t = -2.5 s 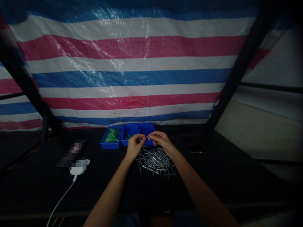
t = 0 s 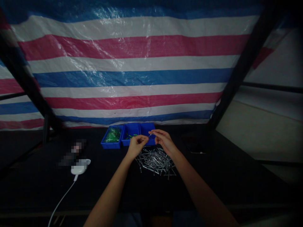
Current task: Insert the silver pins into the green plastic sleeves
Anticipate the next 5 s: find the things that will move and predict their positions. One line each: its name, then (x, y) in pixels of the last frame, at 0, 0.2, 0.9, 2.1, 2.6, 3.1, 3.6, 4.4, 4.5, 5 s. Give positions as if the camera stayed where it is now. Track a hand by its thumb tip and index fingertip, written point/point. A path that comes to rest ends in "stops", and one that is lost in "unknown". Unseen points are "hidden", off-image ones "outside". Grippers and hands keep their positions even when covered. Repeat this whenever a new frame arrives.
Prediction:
silver pin: hidden hidden hidden hidden (145, 148) (146, 147) (145, 144) (147, 136) (146, 135) (149, 138)
left hand: (149, 139)/(149, 139) (145, 136)/(145, 135) (126, 141)/(126, 138) (99, 161)/(97, 158) (99, 160)/(97, 158) (99, 160)/(97, 158) (111, 150)/(110, 148) (144, 137)/(144, 137) (143, 137)/(143, 136) (150, 143)/(149, 140)
right hand: (154, 133)/(152, 132) (153, 135)/(152, 135) (152, 137)/(152, 137) (148, 148)/(147, 148) (148, 149)/(147, 149) (149, 149)/(148, 149) (148, 144)/(148, 146) (151, 136)/(150, 137) (151, 135)/(151, 137) (150, 134)/(150, 135)

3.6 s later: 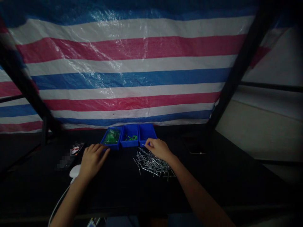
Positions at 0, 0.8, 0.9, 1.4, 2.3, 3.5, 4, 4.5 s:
silver pin: (144, 145) (146, 137) (144, 136) (148, 139) (150, 140) (145, 141) (146, 140) (149, 140)
left hand: (110, 152)/(108, 149) (142, 139)/(143, 138) (142, 138)/(142, 138) (149, 144)/(148, 141) (151, 145)/(149, 142) (145, 140)/(145, 138) (146, 140)/(147, 140) (148, 140)/(148, 143)
right hand: (147, 145)/(147, 147) (150, 137)/(149, 138) (150, 136)/(150, 138) (149, 135)/(148, 136) (149, 136)/(146, 136) (144, 145)/(146, 143) (145, 142)/(145, 142) (149, 138)/(147, 137)

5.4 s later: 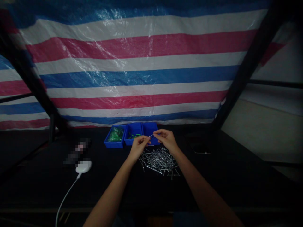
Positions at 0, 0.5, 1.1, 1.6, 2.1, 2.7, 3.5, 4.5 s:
silver pin: hidden hidden hidden hidden (151, 148) (149, 147) (148, 138) (151, 134)
left hand: (151, 138)/(152, 140) (101, 138)/(97, 133) (88, 147)/(86, 142) (91, 146)/(89, 139) (81, 144)/(77, 146) (141, 132)/(141, 133) (148, 136)/(148, 138) (153, 141)/(152, 141)
right hand: (153, 135)/(153, 134) (158, 136)/(156, 135) (157, 137)/(155, 136) (150, 147)/(150, 146) (152, 150)/(151, 148) (152, 149)/(150, 148) (151, 141)/(150, 142) (152, 137)/(152, 130)

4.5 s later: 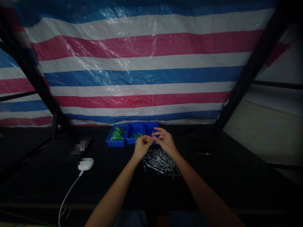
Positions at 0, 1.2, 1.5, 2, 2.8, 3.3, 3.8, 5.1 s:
left hand: (154, 140)/(153, 140) (150, 136)/(150, 134) (147, 134)/(148, 131) (148, 133)/(147, 131) (155, 139)/(154, 138) (158, 141)/(153, 139) (144, 145)/(143, 141) unknown
right hand: (153, 137)/(153, 130) (151, 139)/(151, 138) (149, 142)/(149, 141) (150, 141)/(150, 141) (153, 138)/(153, 136) (157, 133)/(155, 129) (153, 136)/(153, 137) (159, 136)/(158, 137)

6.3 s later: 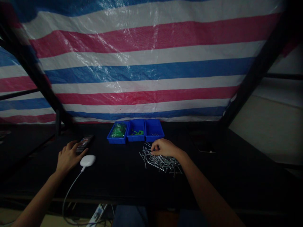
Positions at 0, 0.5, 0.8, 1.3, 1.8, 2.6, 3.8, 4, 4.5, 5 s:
silver pin: hidden hidden (148, 144) (158, 132) (156, 137) (152, 137) (152, 136) (154, 138) (157, 137) (156, 137)
left hand: (86, 149)/(81, 143) (86, 148)/(83, 141) (99, 136)/(97, 133) (158, 136)/(159, 135) (157, 141)/(157, 139) (152, 135)/(153, 134) (152, 134)/(153, 135) (154, 136)/(153, 137) (158, 141)/(159, 144) (157, 141)/(157, 143)
right hand: (153, 154)/(152, 152) (153, 154)/(152, 153) (150, 146)/(150, 146) (158, 129)/(159, 131) (157, 130)/(158, 132) (154, 137)/(155, 137) (151, 141)/(152, 137) (151, 139)/(152, 139) (156, 134)/(154, 132) (157, 132)/(157, 130)

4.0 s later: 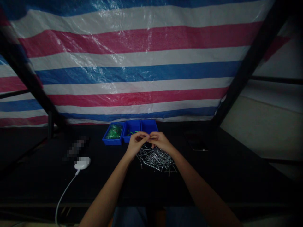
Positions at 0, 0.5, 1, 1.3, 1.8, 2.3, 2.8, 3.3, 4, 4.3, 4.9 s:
silver pin: (149, 138) (152, 137) (152, 137) (152, 137) (150, 134) (143, 138) (148, 132) (153, 135) hidden hidden hidden
left hand: (150, 137)/(149, 137) (154, 142)/(154, 144) (153, 142)/(153, 143) (152, 142)/(153, 143) (149, 137)/(149, 139) (144, 134)/(144, 134) (141, 131)/(142, 130) (145, 142)/(147, 141) (144, 148)/(145, 147) (142, 148)/(145, 147) (145, 146)/(146, 147)
right hand: (147, 140)/(148, 140) (151, 134)/(150, 133) (153, 132)/(152, 131) (153, 133)/(152, 132) (153, 132)/(153, 131) (144, 142)/(144, 143) (148, 138)/(148, 139) (156, 135)/(156, 136) (154, 133)/(154, 135) (153, 134)/(154, 136) (152, 135)/(152, 136)

